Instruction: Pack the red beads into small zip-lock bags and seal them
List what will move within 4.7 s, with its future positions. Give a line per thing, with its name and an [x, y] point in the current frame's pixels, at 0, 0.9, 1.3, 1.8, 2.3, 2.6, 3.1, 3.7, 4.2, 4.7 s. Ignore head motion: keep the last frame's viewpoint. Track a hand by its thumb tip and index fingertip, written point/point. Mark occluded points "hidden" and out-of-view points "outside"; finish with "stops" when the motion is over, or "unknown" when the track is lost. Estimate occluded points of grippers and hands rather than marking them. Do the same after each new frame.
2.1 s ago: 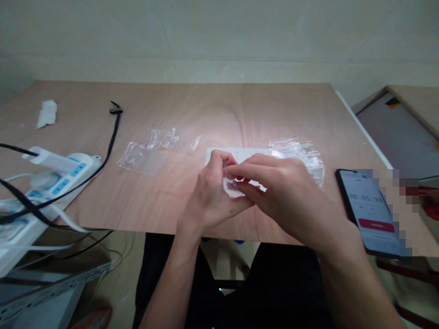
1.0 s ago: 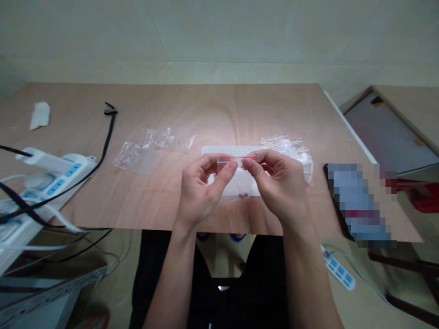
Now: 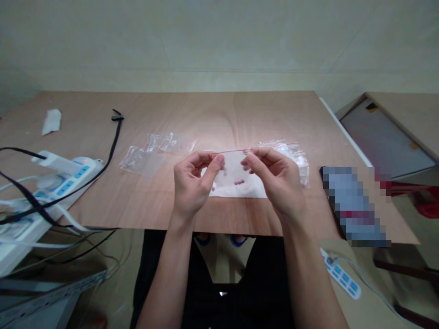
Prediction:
small clear zip-lock bag: [232, 170] [239, 186] [237, 191] [237, 194] [250, 195] [292, 161] [290, 158] stops
small clear zip-lock bag: [142, 162] [142, 162] [142, 162] [142, 162] [142, 162] [143, 162] [144, 163] [208, 181] [223, 181] [233, 193]
left hand: [230, 156]/[222, 163] [246, 173]/[239, 176] [245, 179]/[240, 176] [243, 184]/[237, 183] [238, 184]/[234, 193] [136, 162]/[122, 157] [119, 165]/[120, 163] [202, 172]/[207, 165] [225, 180]/[226, 190] [242, 212]/[237, 172]
right hand: [242, 157]/[243, 159] [245, 177]/[240, 175] [239, 176]/[238, 178] [241, 183]/[242, 185] [250, 180]/[249, 179] [296, 136]/[301, 129] [292, 148]/[291, 141] [220, 178]/[220, 176] [238, 176]/[223, 180] [223, 209]/[221, 197]

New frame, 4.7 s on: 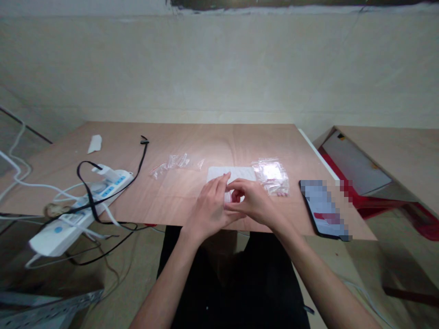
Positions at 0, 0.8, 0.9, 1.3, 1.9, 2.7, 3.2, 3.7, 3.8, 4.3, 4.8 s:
small clear zip-lock bag: [232, 197] [194, 197] [202, 199] [221, 196] [208, 195] [207, 194] [227, 187] [229, 190] [230, 193] [232, 196] [233, 200]
left hand: [238, 209]/[234, 179] [207, 197]/[200, 194] [214, 200]/[208, 195] [230, 198]/[224, 191] [220, 195]/[212, 190] [220, 195]/[211, 190] [239, 198]/[224, 179] [222, 182]/[224, 177] [221, 178]/[223, 181] [234, 186]/[233, 189] [235, 186]/[231, 192]
right hand: [225, 205]/[223, 197] [218, 194]/[213, 197] [219, 194]/[215, 194] [231, 189]/[223, 187] [225, 181]/[223, 183] [220, 187]/[219, 189] [225, 189]/[228, 195] [232, 182]/[231, 188] [234, 182]/[233, 187] [233, 186]/[233, 190] [236, 189]/[235, 194]

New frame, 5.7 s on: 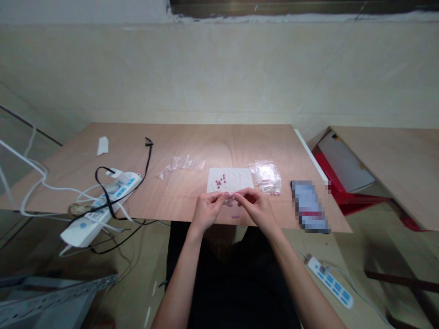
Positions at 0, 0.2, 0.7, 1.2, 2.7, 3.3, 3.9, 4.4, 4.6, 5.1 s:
small clear zip-lock bag: [231, 207] [234, 196] [268, 177] stops
small clear zip-lock bag: [165, 172] [165, 172] [168, 171] [215, 187] [202, 217] [204, 216] [225, 200] [227, 199] [229, 198] [227, 206]
left hand: [232, 192]/[234, 200] [224, 187]/[231, 196] [169, 172]/[165, 170] [209, 188]/[211, 185] [216, 218]/[208, 212] [216, 217]/[209, 213] [236, 201]/[232, 191] [246, 200]/[232, 189] [245, 208]/[230, 189] [228, 191]/[226, 195]
right hand: [232, 194]/[232, 197] [240, 188]/[240, 193] [268, 157]/[278, 152] [222, 180]/[220, 177] [226, 177]/[222, 179] [227, 174]/[223, 175] [235, 201]/[226, 206] [227, 199]/[227, 202] [234, 196]/[238, 203] [230, 199]/[231, 188]

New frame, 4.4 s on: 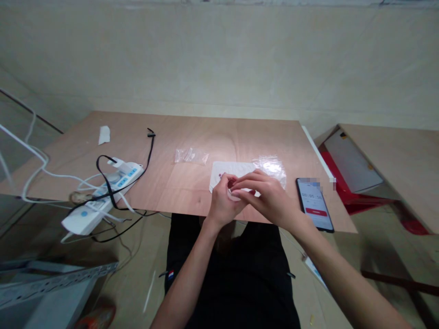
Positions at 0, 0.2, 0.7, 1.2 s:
left hand: [252, 195]/[238, 183] [251, 203]/[235, 183] [234, 185]/[231, 189] [230, 187]/[227, 194]
right hand: [234, 192]/[233, 196] [240, 190]/[244, 197] [236, 193]/[237, 182] [239, 191]/[240, 193]

